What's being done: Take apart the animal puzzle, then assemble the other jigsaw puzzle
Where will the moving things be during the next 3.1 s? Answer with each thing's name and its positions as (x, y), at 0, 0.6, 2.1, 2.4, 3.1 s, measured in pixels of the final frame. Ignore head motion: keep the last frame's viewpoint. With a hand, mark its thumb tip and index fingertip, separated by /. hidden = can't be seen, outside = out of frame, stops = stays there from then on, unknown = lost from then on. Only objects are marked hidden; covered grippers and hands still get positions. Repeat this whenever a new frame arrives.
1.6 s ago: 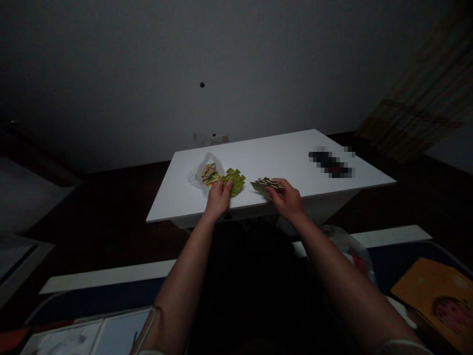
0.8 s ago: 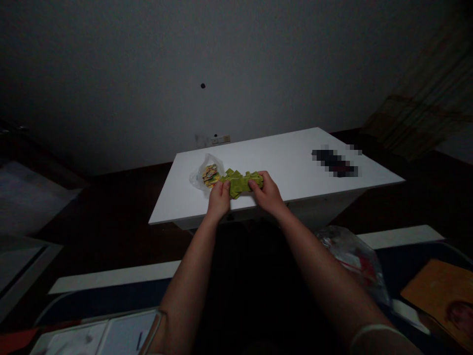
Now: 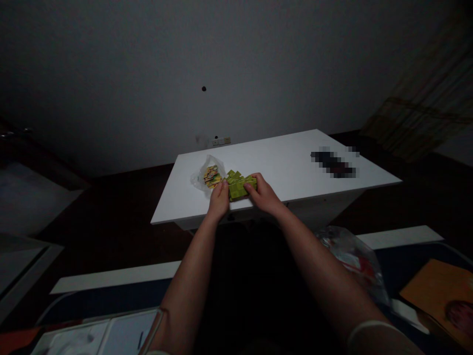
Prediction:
green-backed puzzle pieces: (239, 186) (239, 191) hidden (212, 182) (270, 203)
clear plastic bag with green-backed pieces: (209, 175) (209, 175) (207, 175) (212, 181) (263, 189)
left hand: (227, 181)/(233, 186) (242, 190)/(240, 189) (210, 191)/(206, 166) (200, 186)/(200, 166) (236, 179)/(240, 173)
right hand: (247, 186)/(248, 180) (243, 199)/(239, 188) (208, 176)/(205, 171) (224, 193)/(220, 186) (286, 175)/(265, 153)

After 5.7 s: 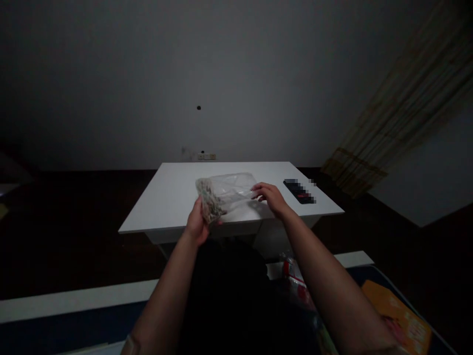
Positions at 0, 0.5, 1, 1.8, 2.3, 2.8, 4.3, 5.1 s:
clear plastic puzzle bag: (225, 194) (232, 183) (237, 175) (241, 171) (231, 157) (201, 146) hidden hidden
colorful teal-backed jigsaw pieces: (211, 202) (221, 190) (230, 178) (237, 188) (235, 191) (235, 191) (235, 191) (231, 193)
right hand: (261, 193)/(251, 194) (259, 195)/(256, 189) (258, 195)/(255, 188) (258, 195)/(256, 190) (258, 195)/(257, 190) (260, 191)/(258, 190) (288, 313)/(277, 288) (240, 184)/(237, 179)

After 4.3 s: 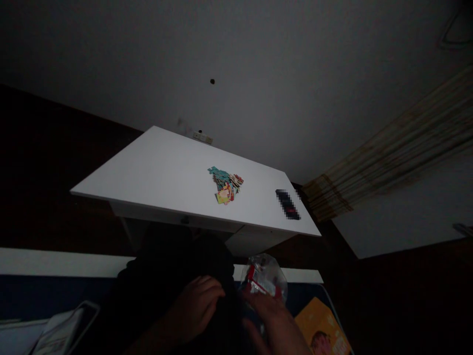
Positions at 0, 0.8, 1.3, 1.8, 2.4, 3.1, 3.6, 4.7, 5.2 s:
colorful teal-backed jigsaw pieces: (225, 184) (221, 185) (214, 183) stops
left hand: (217, 309)/(231, 303) (227, 184)/(230, 173) (215, 177)/(222, 171) (216, 164)/(215, 160) (208, 164)/(213, 156) (204, 155)/(204, 150) (205, 148)/(203, 151) (196, 143)/(198, 149) (200, 156)/(197, 159)
right hand: (248, 330)/(245, 302) (234, 179)/(232, 173) (229, 175)/(224, 164) (229, 180)/(222, 172) (230, 178)/(226, 170) stops

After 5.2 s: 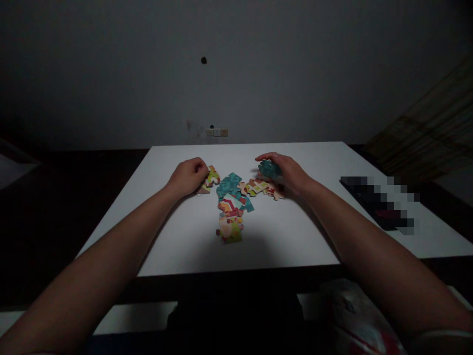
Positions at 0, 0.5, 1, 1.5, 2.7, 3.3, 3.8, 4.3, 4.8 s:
colorful teal-backed jigsaw pieces: (233, 197) (234, 197) (236, 202) (231, 202) (233, 196) (234, 193) (231, 192) (226, 192) (226, 188)
left hand: (207, 169)/(206, 173) (212, 176)/(212, 175) (238, 215)/(247, 182) (233, 207)/(241, 181) (229, 229)/(238, 210) (223, 215)/(228, 208) (215, 180)/(215, 170) (197, 165)/(195, 159) (199, 168)/(201, 164)
right hand: (273, 154)/(258, 162) (263, 176)/(260, 166) (256, 197)/(244, 184) (264, 181)/(260, 170) (274, 173)/(266, 166) (269, 172)/(262, 170) (269, 172)/(261, 171) (240, 205)/(227, 183) (234, 199)/(219, 191)

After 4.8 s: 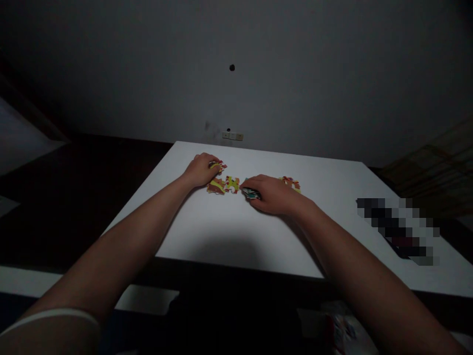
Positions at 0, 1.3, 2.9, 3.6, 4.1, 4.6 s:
colorful teal-backed jigsaw pieces: (244, 189) (248, 191) (247, 184) (241, 184) (246, 197) (248, 200)
left hand: (221, 167)/(222, 164) (223, 169)/(226, 165) (236, 188)/(235, 174) (232, 175)/(231, 161) (256, 219)/(269, 194) (255, 205)/(265, 188)
right hand: (252, 201)/(239, 191) (260, 183)/(258, 175) (259, 200)/(258, 193) (261, 186)/(256, 175) (261, 178)/(259, 167) unknown

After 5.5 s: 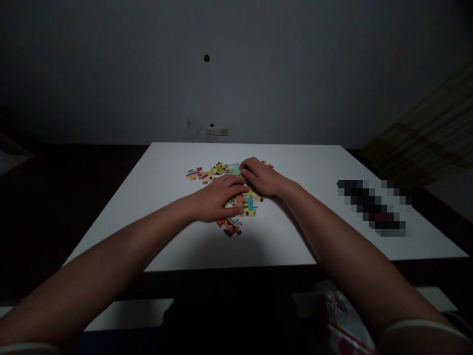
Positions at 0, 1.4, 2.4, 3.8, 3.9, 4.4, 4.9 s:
left hand: (243, 213)/(253, 193) (232, 208)/(240, 189) (210, 173)/(203, 157) (238, 213)/(250, 190) (238, 212)/(250, 190) (227, 193)/(228, 172) (238, 212)/(244, 179)
right hand: (243, 172)/(239, 169) (244, 175)/(241, 164) (255, 171)/(258, 163) (249, 171)/(243, 166) (246, 177)/(239, 169) (254, 196)/(246, 172) unknown

